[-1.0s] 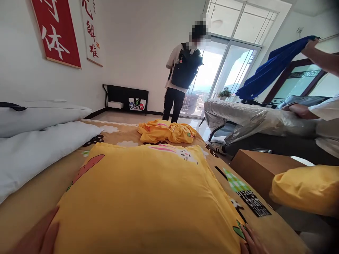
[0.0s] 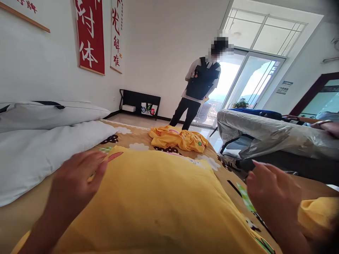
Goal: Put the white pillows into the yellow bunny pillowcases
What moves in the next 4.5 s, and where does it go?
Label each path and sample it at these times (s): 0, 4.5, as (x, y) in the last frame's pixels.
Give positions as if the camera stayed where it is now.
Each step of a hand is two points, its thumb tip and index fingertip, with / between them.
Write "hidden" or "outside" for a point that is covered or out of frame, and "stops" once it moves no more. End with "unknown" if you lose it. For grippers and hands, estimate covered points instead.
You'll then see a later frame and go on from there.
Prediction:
left hand: (103, 162)/(110, 151) (146, 159)/(147, 162)
right hand: (254, 173)/(253, 161) (145, 202)/(137, 209)

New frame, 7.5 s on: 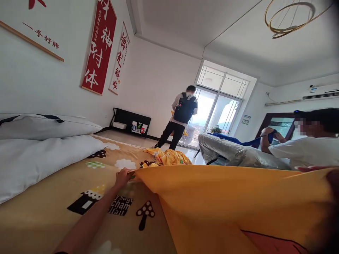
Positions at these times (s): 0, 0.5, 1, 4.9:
yellow bunny pillowcase: (238, 205) (188, 171) (158, 175) (133, 215)
left hand: (132, 171)/(133, 174) (101, 93)/(104, 95) (102, 101)/(97, 108) (121, 214)/(125, 203)

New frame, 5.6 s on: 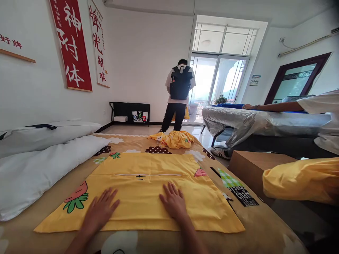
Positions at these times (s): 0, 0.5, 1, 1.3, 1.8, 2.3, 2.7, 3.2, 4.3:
right hand: (161, 195)/(164, 186) (187, 205)/(188, 197) (182, 192)/(184, 184) (181, 186)/(183, 178) (178, 169)/(181, 165) (159, 169)/(158, 164) (178, 162)/(180, 159) unknown

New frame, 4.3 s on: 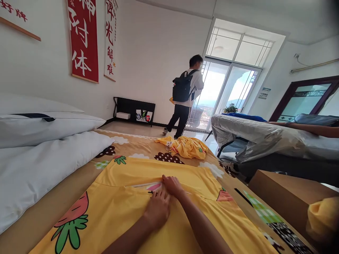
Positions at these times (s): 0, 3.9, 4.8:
yellow bunny pillowcase: (154, 208) outside outside
white pillow: (45, 166) (332, 73) outside
left hand: (170, 205)/(170, 199) (183, 150)/(160, 95) (204, 249)/(231, 234)
right hand: (164, 181)/(164, 180) (314, 78)/(331, 85) unknown

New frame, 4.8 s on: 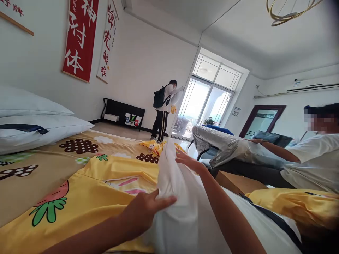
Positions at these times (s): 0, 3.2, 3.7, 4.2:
yellow bunny pillowcase: (106, 198) (106, 208) (99, 208) (98, 208)
white pillow: (212, 215) (193, 203) (185, 200) (184, 200)
left hand: (156, 209)/(174, 198) (125, 185)/(125, 185) (120, 174)/(122, 175) (117, 167)/(119, 166)

